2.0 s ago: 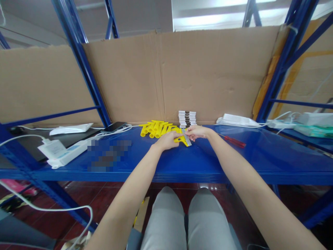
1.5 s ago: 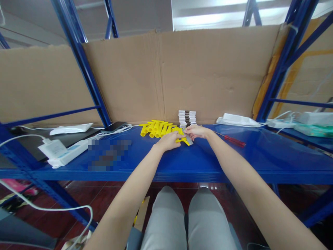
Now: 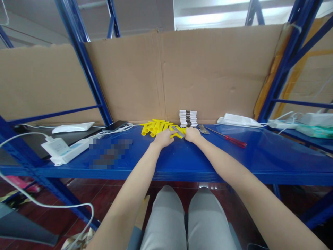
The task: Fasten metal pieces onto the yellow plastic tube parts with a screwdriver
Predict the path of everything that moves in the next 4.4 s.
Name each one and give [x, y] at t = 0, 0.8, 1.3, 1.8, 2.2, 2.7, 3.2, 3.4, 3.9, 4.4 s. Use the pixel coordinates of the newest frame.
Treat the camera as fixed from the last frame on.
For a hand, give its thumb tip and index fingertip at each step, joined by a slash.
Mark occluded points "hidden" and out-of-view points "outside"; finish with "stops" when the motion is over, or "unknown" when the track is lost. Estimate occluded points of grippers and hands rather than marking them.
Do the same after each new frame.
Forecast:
yellow plastic clamp plate: [184, 131] [187, 121] [185, 130] [185, 132] [185, 132] [184, 132] [183, 133] stops
left hand: [172, 137]/[177, 131] [174, 139]/[180, 133] [176, 141]/[183, 135] [176, 141]/[184, 136] [176, 140]/[185, 135] [176, 139]/[182, 134] [177, 140]/[180, 131] [177, 140]/[181, 131] [177, 139]/[181, 136] [177, 139]/[181, 135]
right hand: [184, 136]/[184, 133] [191, 118]/[189, 120] [182, 124]/[184, 128] [180, 128]/[183, 130] [182, 130]/[181, 130] [181, 129]/[181, 130] [179, 130]/[182, 130] stops

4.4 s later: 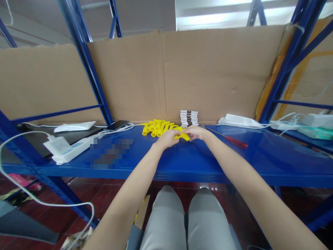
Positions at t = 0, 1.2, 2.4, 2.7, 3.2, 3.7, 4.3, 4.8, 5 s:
left hand: [177, 139]/[182, 135] [181, 142]/[186, 139] [182, 142]/[190, 136] [182, 141]/[189, 136] stops
right hand: [179, 132]/[182, 132] [183, 129]/[183, 130] [181, 133]/[182, 131] [184, 127]/[184, 128] [195, 134]/[190, 133] [193, 134]/[190, 135] [187, 130]/[186, 131] [182, 132]/[183, 132] [182, 131]/[183, 131]

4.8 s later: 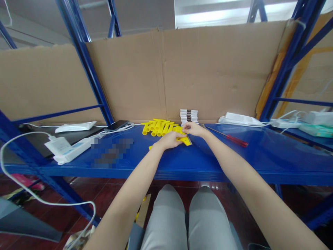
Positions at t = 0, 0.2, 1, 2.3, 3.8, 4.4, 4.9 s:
yellow plastic scraper handle: [180, 140] [180, 140] [180, 139] [180, 139] [172, 140] [169, 145] [169, 145]
yellow plastic clamp plate: [186, 138] [186, 138] [186, 138] [187, 139] [183, 134] [177, 127] [178, 127]
left hand: [182, 142]/[187, 137] [182, 142]/[187, 137] [182, 142]/[188, 138] [183, 142]/[189, 136] [180, 139]/[182, 132] [180, 135]/[178, 133] [182, 135]/[177, 133]
right hand: [183, 131]/[183, 131] [182, 130]/[183, 131] [183, 135]/[183, 130] [182, 134]/[181, 131] [198, 125]/[195, 126] [203, 132]/[200, 131] unknown

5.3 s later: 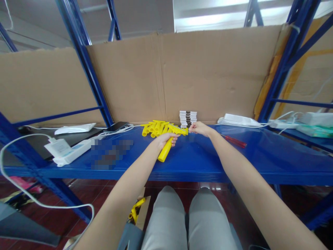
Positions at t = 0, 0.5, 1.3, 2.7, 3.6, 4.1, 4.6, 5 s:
red-handled screwdriver: [231, 140] [231, 140] [231, 140] [231, 140] [231, 140] [231, 140] [226, 136] [226, 116]
right hand: [190, 131]/[190, 131] [182, 131]/[183, 132] [180, 131]/[182, 132] [178, 129]/[180, 128] [186, 126]/[185, 127] [229, 132]/[234, 135] [223, 137]/[227, 140] [224, 119]/[227, 118]

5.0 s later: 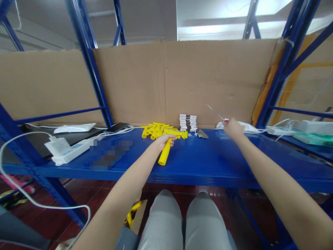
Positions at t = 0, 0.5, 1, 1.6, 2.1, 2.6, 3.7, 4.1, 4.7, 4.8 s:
yellow plastic scraper handle: [166, 149] [165, 149] [165, 149] [165, 150] [164, 150] [159, 147] [158, 144] [158, 144] [158, 141] [158, 141]
red-handled screwdriver: [225, 121] [209, 132] [207, 134] [207, 134] [206, 133] [204, 134] [202, 139] stops
left hand: [176, 137]/[175, 135] [174, 137]/[173, 135] [174, 138]/[173, 136] [173, 138]/[173, 137] [172, 137]/[172, 136] [168, 135]/[168, 135] [167, 135]/[168, 135] [167, 135]/[168, 135] stops
right hand: [223, 124]/[226, 123] [207, 134]/[205, 132] [205, 136]/[204, 134] [205, 136]/[204, 134] [206, 133]/[203, 130] [201, 135]/[201, 133] [198, 141]/[200, 142] [200, 139]/[202, 139] [199, 140]/[200, 140] [199, 139]/[200, 140]

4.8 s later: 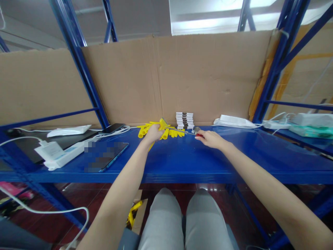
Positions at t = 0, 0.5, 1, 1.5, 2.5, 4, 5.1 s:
yellow plastic scraper handle: [155, 140] [152, 139] [152, 139] [152, 139] [151, 128] [143, 134] [141, 135]
red-handled screwdriver: [198, 135] [197, 137] [196, 139] [196, 139] [191, 120] [186, 124] [186, 126]
left hand: [163, 131]/[164, 132] [161, 131]/[161, 132] [161, 131]/[161, 131] [161, 131]/[160, 131] [155, 120]/[154, 117] [151, 123]/[148, 117] [148, 124]/[147, 115]
right hand: [196, 137]/[197, 138] [195, 139]/[197, 139] [191, 141]/[197, 142] [192, 141]/[198, 140] [189, 121]/[188, 118] [185, 126]/[186, 124] [183, 128]/[184, 125]

